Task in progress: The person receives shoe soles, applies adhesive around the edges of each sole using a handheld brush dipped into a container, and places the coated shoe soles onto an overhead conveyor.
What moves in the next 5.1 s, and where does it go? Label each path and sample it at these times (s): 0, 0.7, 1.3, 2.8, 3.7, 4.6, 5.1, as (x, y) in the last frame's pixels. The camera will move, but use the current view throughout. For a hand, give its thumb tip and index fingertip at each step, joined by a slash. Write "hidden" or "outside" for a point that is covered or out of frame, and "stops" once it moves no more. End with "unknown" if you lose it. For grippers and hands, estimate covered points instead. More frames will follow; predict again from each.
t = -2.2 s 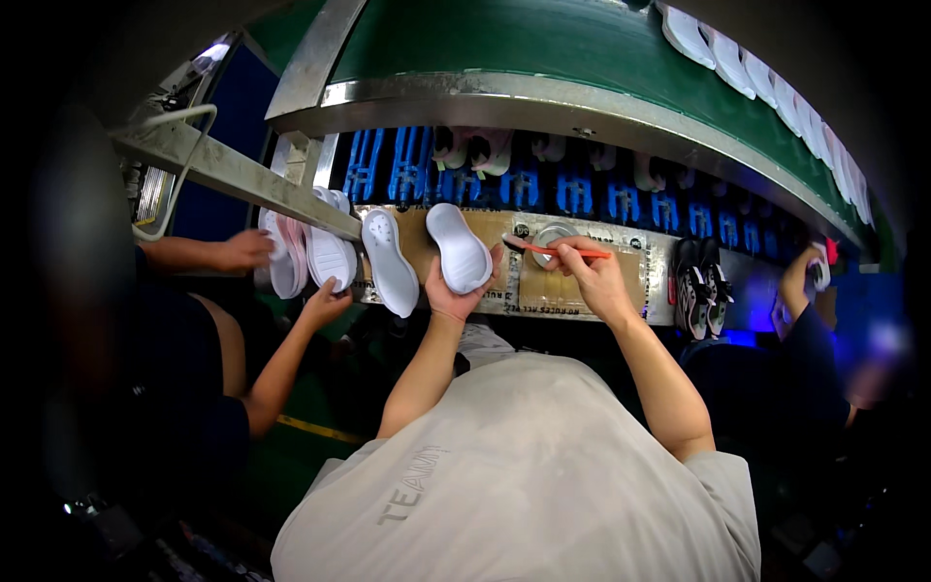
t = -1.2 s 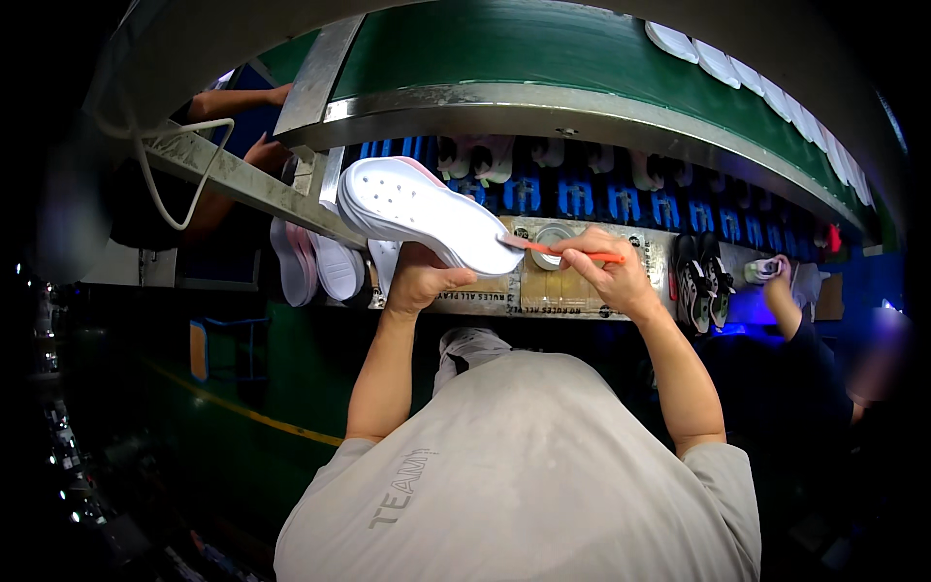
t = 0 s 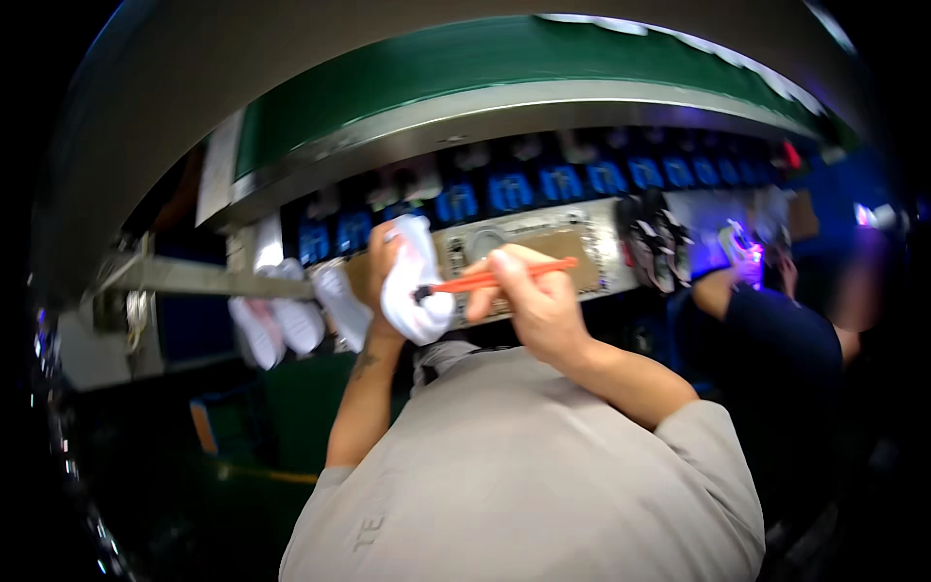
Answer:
orange-handled brush: (495, 276) (578, 263) (532, 251) (475, 253) (471, 307) (453, 289) (583, 261)
white shoe sole: (415, 279) hidden hidden (491, 18) stops
white shoe sole: (342, 306) (342, 306) (344, 306) (394, 325) (376, 277) (358, 251) (361, 166)
left hand: (416, 262)/(396, 234) (318, 35)/(388, 15) (355, 302)/(327, 307) (362, 313)/(409, 286) (340, 278)/(380, 255) (360, 293)/(337, 243) (312, 135)/(391, 111)
right hand: (486, 252)/(455, 275) (603, 262)/(577, 255) (531, 249)/(526, 251) (486, 248)/(472, 248) (479, 308)/(466, 304) (466, 269)/(440, 283) (599, 268)/(578, 257)

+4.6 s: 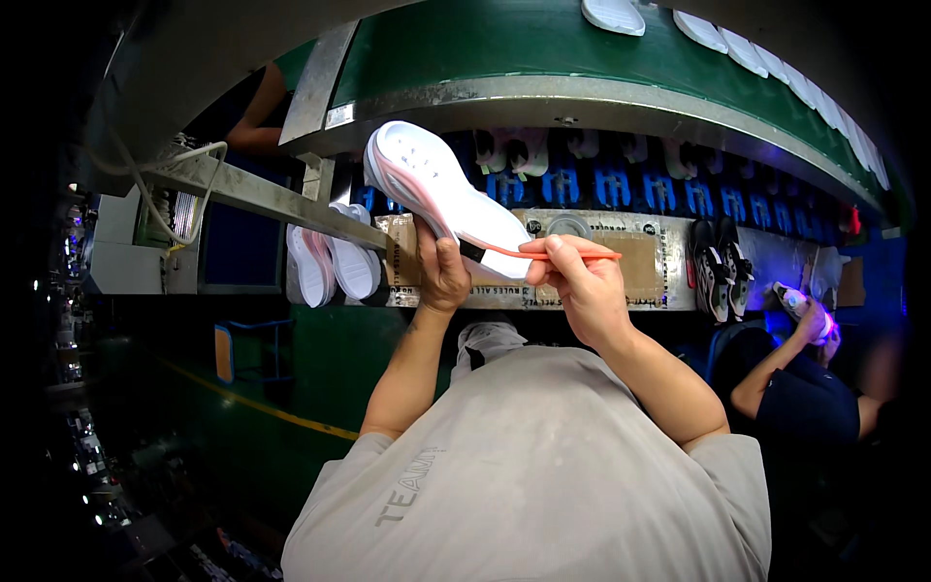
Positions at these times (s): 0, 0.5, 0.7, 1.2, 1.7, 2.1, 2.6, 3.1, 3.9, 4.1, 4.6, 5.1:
orange-handled brush: (538, 255) (659, 264) (629, 274) (531, 272) (418, 260) (413, 261) (430, 266) (480, 292) (499, 286) (528, 317) (615, 271) (604, 248)
white shoe sole: (448, 201) (470, 123) hidden hidden hidden hidden (663, 34) stops
white shoe sole: (308, 266) (308, 266) (308, 266) (308, 266) (313, 262) (310, 284) (325, 304) (359, 334) (388, 279) (441, 259) (524, 243) (475, 233)
white shoe sole: hidden hidden hidden hidden (316, 255) (302, 275) (321, 295) (358, 324) (400, 270) (463, 254) (542, 255) (446, 241)
white shoe sole: (354, 255) (354, 255) (354, 255) (354, 255) (354, 255) (359, 258) (360, 263) (399, 285) (443, 237) stops
left hand: (443, 238)/(429, 189) (431, 78)/(510, 76) outside (382, 290)/(374, 286) (338, 273)/(332, 272) (345, 290)/(356, 283) (356, 310)/(366, 299) (394, 353)/(396, 327) (411, 311)/(412, 288) (451, 290)/(451, 270) (498, 256)/(479, 252) (461, 256)/(448, 254)
right hand: (555, 238)/(525, 247) (674, 274)/(655, 260) (644, 288)/(628, 277) (522, 279)/(516, 280) (395, 285)/(408, 267) (379, 283)/(393, 262) (387, 288)/(404, 268) (441, 320)/(448, 299) (465, 302)/(479, 290) (506, 319)/(508, 318) (617, 284)/(613, 265) (600, 242)/(597, 246)

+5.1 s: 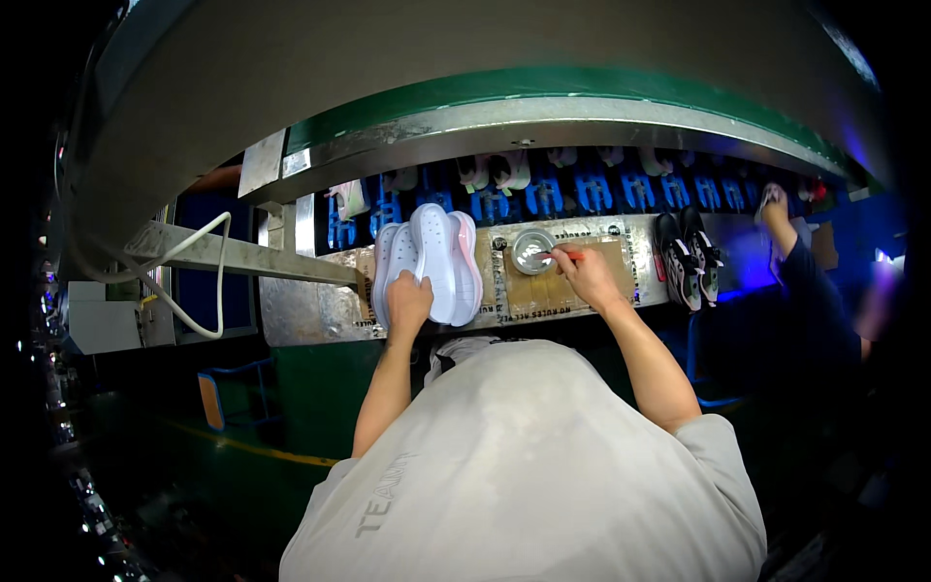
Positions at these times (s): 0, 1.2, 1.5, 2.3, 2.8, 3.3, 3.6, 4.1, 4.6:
orange-handled brush: (561, 256) (544, 254) (540, 271) (530, 284) (511, 326) (558, 219) (595, 235) (558, 256) (542, 248)
white shoe sole: (433, 262) (456, 262) (431, 240) (427, 287) (431, 268) (436, 244) (407, 102) (504, 63) (601, 41)
white shoe sole: (457, 269) (457, 269) (457, 269) (457, 269) (457, 269) (457, 269) (457, 269) (408, 278) (404, 281)
left hand: (425, 282)/(411, 281) (452, 314)/(476, 262) (442, 301)/(458, 233) (486, 289)/(442, 219) (479, 259)/(451, 210) (472, 300)/(456, 247) (365, 73)/(439, 59) (399, 254)/(383, 253) (389, 296)/(405, 265)
right hand: (557, 252)/(555, 255) (540, 256)/(531, 249) (539, 278)/(530, 269) (529, 280)/(514, 283) (498, 322)/(486, 329) (578, 210)/(544, 215) (609, 232)/(584, 227) (556, 252)/(550, 250) (538, 248)/(538, 244)

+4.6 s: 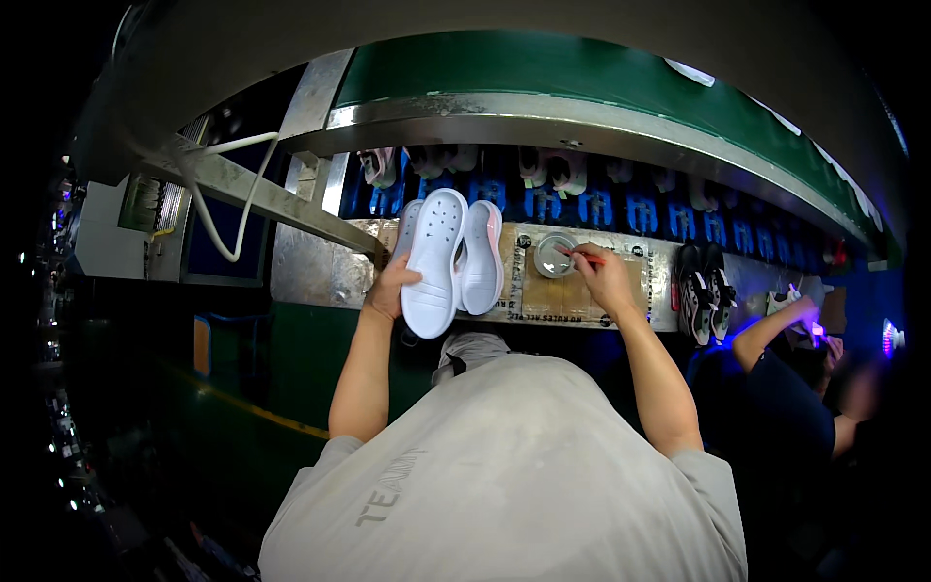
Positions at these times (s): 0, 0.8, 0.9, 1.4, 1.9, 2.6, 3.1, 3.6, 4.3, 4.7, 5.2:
orange-handled brush: (579, 256) (560, 228) (561, 229) (554, 307) (549, 281) (644, 265) (603, 274) (566, 259) (583, 264) (535, 253) (556, 273)
white shoe sole: (432, 262) (455, 307) (458, 298) (452, 229) (445, 209) (499, 220) (575, 109) (628, 38) stops
white shoe sole: (483, 256) (483, 256) (483, 256) (483, 256) (483, 256) (485, 254) (486, 253) (475, 254) (450, 280) (466, 268) (427, 229)
left hand: (417, 274)/(437, 245) (420, 275)/(489, 299) (419, 268)/(489, 282) (420, 243)/(448, 198) (471, 279)/(423, 187) (432, 190)/(521, 196) (495, 224)/(484, 221) (484, 271)/(452, 260) (440, 280)/(475, 261) (456, 294)/(492, 252) (461, 279)/(452, 217)
right hand: (575, 256)/(575, 252) (560, 236)/(548, 231) (560, 234)/(551, 227) (551, 311)/(544, 303) (548, 268)/(524, 284) (650, 260)/(632, 252) (604, 269)/(595, 267) (558, 258)/(564, 260) (579, 261)/(576, 263) (537, 256)/(531, 246) (551, 276)/(546, 276)

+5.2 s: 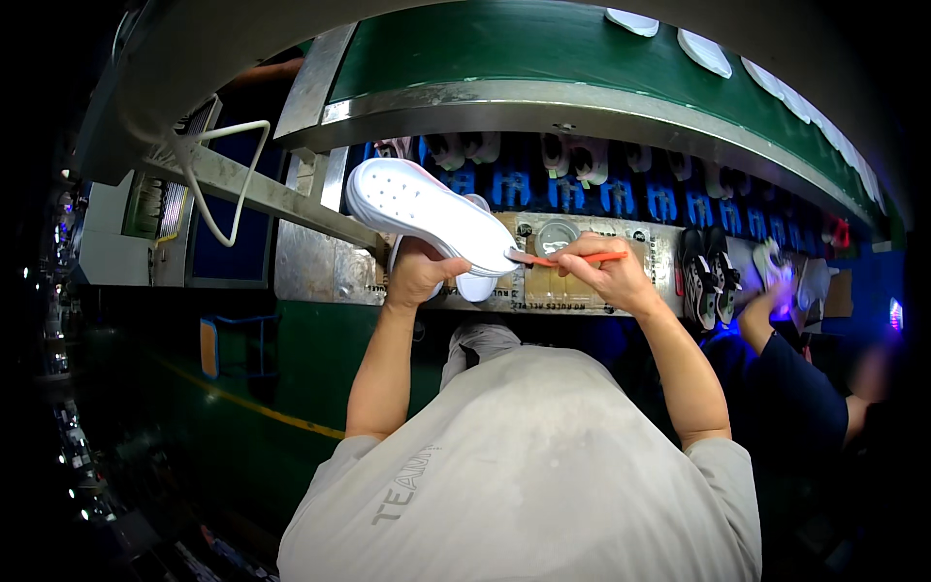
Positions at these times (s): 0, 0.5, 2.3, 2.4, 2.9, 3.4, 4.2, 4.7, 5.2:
orange-handled brush: (566, 260) (563, 283) (577, 247) (580, 248) (596, 224) (614, 220) (605, 255) (614, 303) (600, 261)
white shoe sole: (433, 217) (477, 253) hidden hidden hidden hidden hidden hidden hidden
white shoe sole: (402, 262) (402, 262) (417, 249) (423, 247) (408, 264) (465, 280) (531, 274) (508, 208) (518, 208)
left hand: (469, 269)/(459, 206) (502, 250)/(483, 201) (416, 239)/(403, 234) (416, 240)/(406, 239) (412, 243)/(426, 214) (435, 255)/(467, 245) (492, 248)/(541, 235) (471, 218)/(475, 158) (533, 267)/(476, 175)
right hand: (561, 264)/(556, 263) (559, 278)/(544, 280) (574, 245)/(573, 245) (574, 245)/(573, 244) (599, 224)/(595, 223) (618, 217)/(605, 215) (604, 257)/(590, 253) (606, 297)/(593, 302) (609, 240)/(576, 255)

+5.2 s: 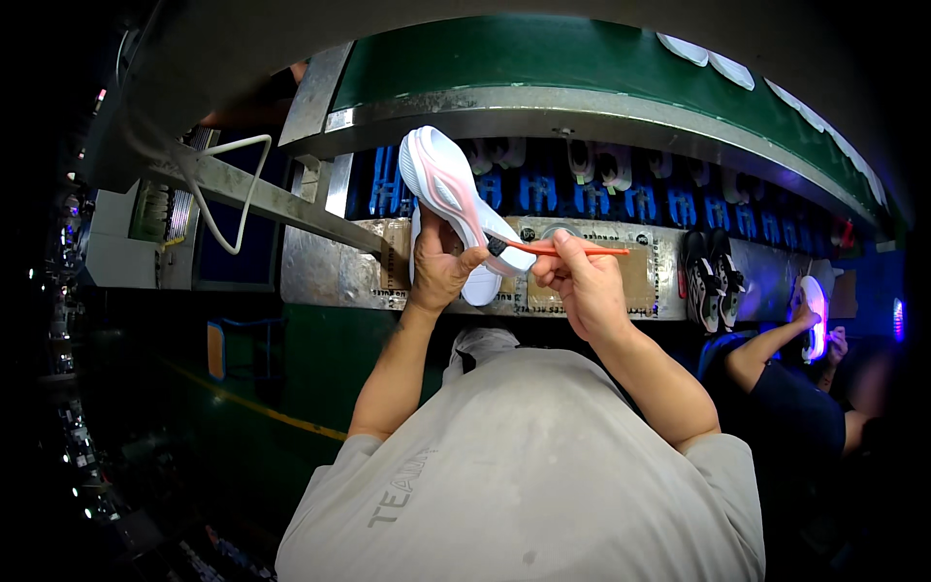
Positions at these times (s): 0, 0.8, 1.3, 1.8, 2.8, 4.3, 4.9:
orange-handled brush: (556, 250) (630, 258) (579, 253) (585, 255) (558, 258) (587, 222) (608, 253)
white shoe sole: (482, 279) (482, 279) (476, 252) (487, 268) (444, 209) (487, 220) hidden
left hand: (491, 257)/(445, 180) (391, 20)/outside (489, 275)/(453, 249) (474, 274)/(489, 272) (466, 261)/(472, 211) (509, 265)/(488, 209) (461, 14)/(496, 13)
right hand: (562, 230)/(534, 246) (635, 249)/(617, 246) (565, 249)/(570, 250) (578, 253)/(577, 254) (555, 262)/(550, 259) (607, 207)/(572, 215) (625, 246)/(599, 244)

